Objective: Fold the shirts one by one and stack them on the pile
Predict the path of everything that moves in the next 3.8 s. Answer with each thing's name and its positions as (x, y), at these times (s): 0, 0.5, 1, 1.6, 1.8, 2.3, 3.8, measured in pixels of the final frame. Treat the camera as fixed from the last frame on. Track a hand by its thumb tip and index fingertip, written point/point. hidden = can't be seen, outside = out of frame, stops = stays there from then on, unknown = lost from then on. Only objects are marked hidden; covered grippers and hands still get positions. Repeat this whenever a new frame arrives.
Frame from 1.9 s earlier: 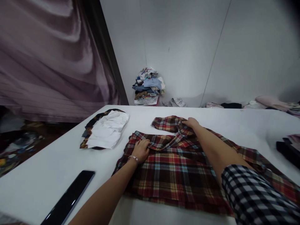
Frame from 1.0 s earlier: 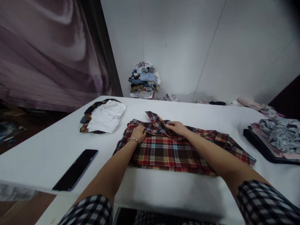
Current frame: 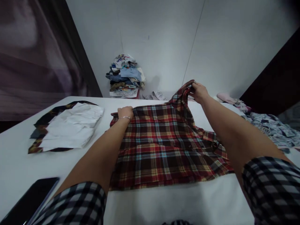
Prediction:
red and brown plaid shirt: (164, 147) (166, 156) (166, 160) (167, 156) (169, 155) (167, 157) (171, 158)
left hand: (131, 111)/(132, 112) (127, 142)/(132, 142) (148, 147)/(148, 140) (167, 143)/(167, 146) (167, 131)/(166, 136) (160, 146)/(151, 154) (120, 180)/(114, 162)
right hand: (191, 82)/(191, 84) (203, 125)/(199, 124) (201, 143)/(196, 140) (203, 138)/(196, 133) (193, 132)/(188, 129) (211, 147)/(205, 145) unknown

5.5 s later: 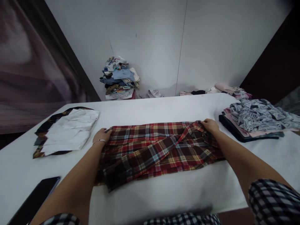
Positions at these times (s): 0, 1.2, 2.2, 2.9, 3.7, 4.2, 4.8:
red and brown plaid shirt: (157, 150) (164, 151) (167, 147) (157, 149) (156, 148) (151, 150) (161, 149)
right hand: (201, 121)/(202, 123) (196, 131)/(193, 129) (186, 123)/(186, 122) (185, 122)/(186, 123) (162, 142)/(159, 139) (163, 145)/(160, 136) (171, 136)/(174, 129)

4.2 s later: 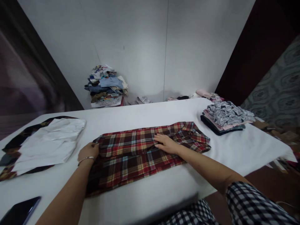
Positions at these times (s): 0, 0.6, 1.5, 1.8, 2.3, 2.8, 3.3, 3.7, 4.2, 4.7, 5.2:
red and brown plaid shirt: (144, 153) (154, 151) (161, 146) (170, 146) (170, 146) (170, 145) (169, 144) (166, 147) (158, 151) (172, 148) (172, 146)
right hand: (156, 145)/(153, 138) (163, 138)/(165, 131) (164, 138)/(165, 132) (163, 137)/(165, 131) (163, 137)/(164, 131) (163, 137)/(164, 131) (163, 137)/(164, 131) (146, 148)/(146, 137) (135, 161)/(135, 147) (159, 136)/(150, 138) (168, 146)/(164, 139)

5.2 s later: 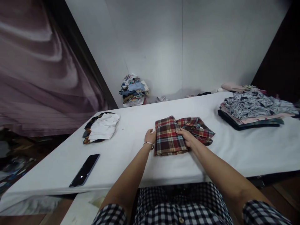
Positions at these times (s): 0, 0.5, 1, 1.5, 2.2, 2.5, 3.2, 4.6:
red and brown plaid shirt: (180, 134) (181, 135) (181, 135) (179, 135) (178, 137) (173, 140) (172, 142) (161, 139)
left hand: (157, 130)/(155, 130) (163, 132)/(162, 135) (163, 130)/(164, 134) (162, 137)/(160, 138) (160, 135)/(159, 136) (158, 142)/(157, 142) (155, 143)/(156, 146) (148, 140)/(146, 140)
right hand: (175, 133)/(174, 128) (178, 134)/(176, 128) (180, 135)/(178, 129) (175, 135)/(173, 129) (166, 145)/(166, 136) (168, 150)/(165, 139) (178, 142)/(175, 138) (173, 142)/(179, 130)

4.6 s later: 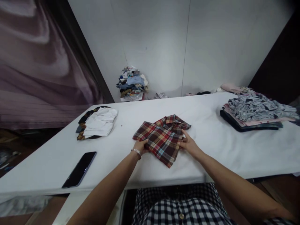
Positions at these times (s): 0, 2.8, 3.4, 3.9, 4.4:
left hand: (150, 139)/(147, 138) (147, 138)/(146, 143) (164, 136)/(160, 130) (149, 133)/(147, 131) (151, 136)/(150, 137)
right hand: (177, 142)/(183, 129) (183, 141)/(184, 133) (169, 139)/(170, 131) (183, 131)/(183, 127) (183, 136)/(184, 127)

